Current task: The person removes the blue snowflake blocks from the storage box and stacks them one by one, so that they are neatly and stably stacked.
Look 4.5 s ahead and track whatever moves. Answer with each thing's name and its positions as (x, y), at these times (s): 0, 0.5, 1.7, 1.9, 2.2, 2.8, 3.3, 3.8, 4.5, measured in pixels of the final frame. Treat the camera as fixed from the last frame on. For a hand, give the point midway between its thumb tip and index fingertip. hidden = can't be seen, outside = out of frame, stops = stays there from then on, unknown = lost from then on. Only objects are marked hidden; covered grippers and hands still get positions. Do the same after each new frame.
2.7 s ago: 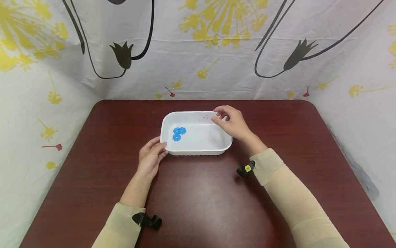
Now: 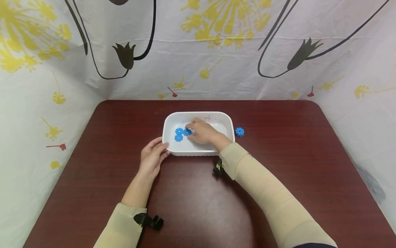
blue snowflake block: (187, 132) (191, 135) (200, 128) (204, 126) (211, 121) (225, 117) (235, 116) (240, 120) (241, 127)
right hand: (190, 133) (194, 136) (203, 130) (207, 128) (214, 124) (228, 119) (238, 118) (243, 121) (244, 128)

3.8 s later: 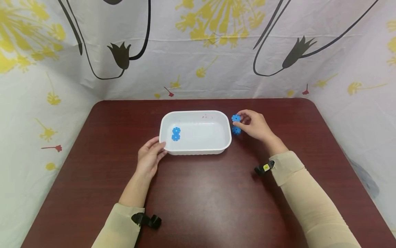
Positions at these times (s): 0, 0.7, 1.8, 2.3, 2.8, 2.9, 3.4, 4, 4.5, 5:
blue snowflake block: (236, 118) (238, 126) (237, 128) stops
right hand: (239, 119) (241, 126) (241, 129) (237, 116) (216, 115) (212, 116) (198, 123) (185, 128) (181, 134) (179, 137)

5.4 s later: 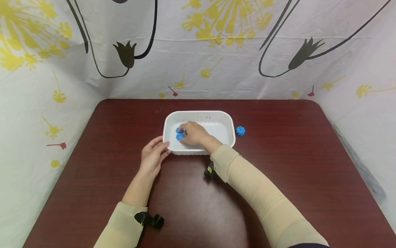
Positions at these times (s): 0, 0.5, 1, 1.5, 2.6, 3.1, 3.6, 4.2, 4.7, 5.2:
blue snowflake block: (180, 136) (184, 138) (196, 134) (194, 135) (197, 135) (198, 133) (200, 129) (207, 123) (214, 119) (224, 117)
right hand: (183, 137) (189, 138) (199, 134) (199, 135) (199, 137) (200, 134) (203, 131) (209, 126) (217, 121) (226, 118)

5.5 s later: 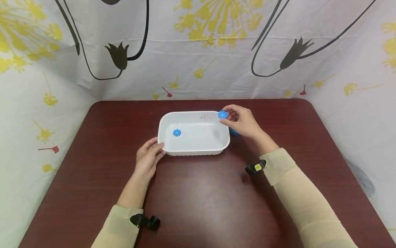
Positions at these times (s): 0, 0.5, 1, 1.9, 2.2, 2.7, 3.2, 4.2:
blue snowflake block: (223, 114) (231, 116) (235, 120) (235, 128) stops
right hand: (225, 116) (234, 117) (238, 121) (239, 129) (238, 129) (239, 129) (239, 126) (202, 118)

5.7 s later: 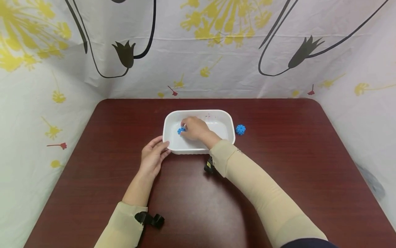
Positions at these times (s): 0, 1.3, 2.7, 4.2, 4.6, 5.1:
blue snowflake block: (181, 130) (184, 135) (175, 137) (210, 122) (218, 120) (226, 116)
right hand: (185, 130) (187, 136) (178, 139) (212, 124) (220, 121) (228, 118)

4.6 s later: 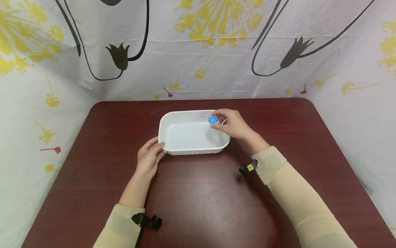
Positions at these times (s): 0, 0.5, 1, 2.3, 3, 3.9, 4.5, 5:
blue snowflake block: (213, 120) (221, 116) (229, 115) (237, 124) (236, 127) stops
right hand: (215, 121) (223, 118) (231, 117) (239, 125) (238, 128) stops

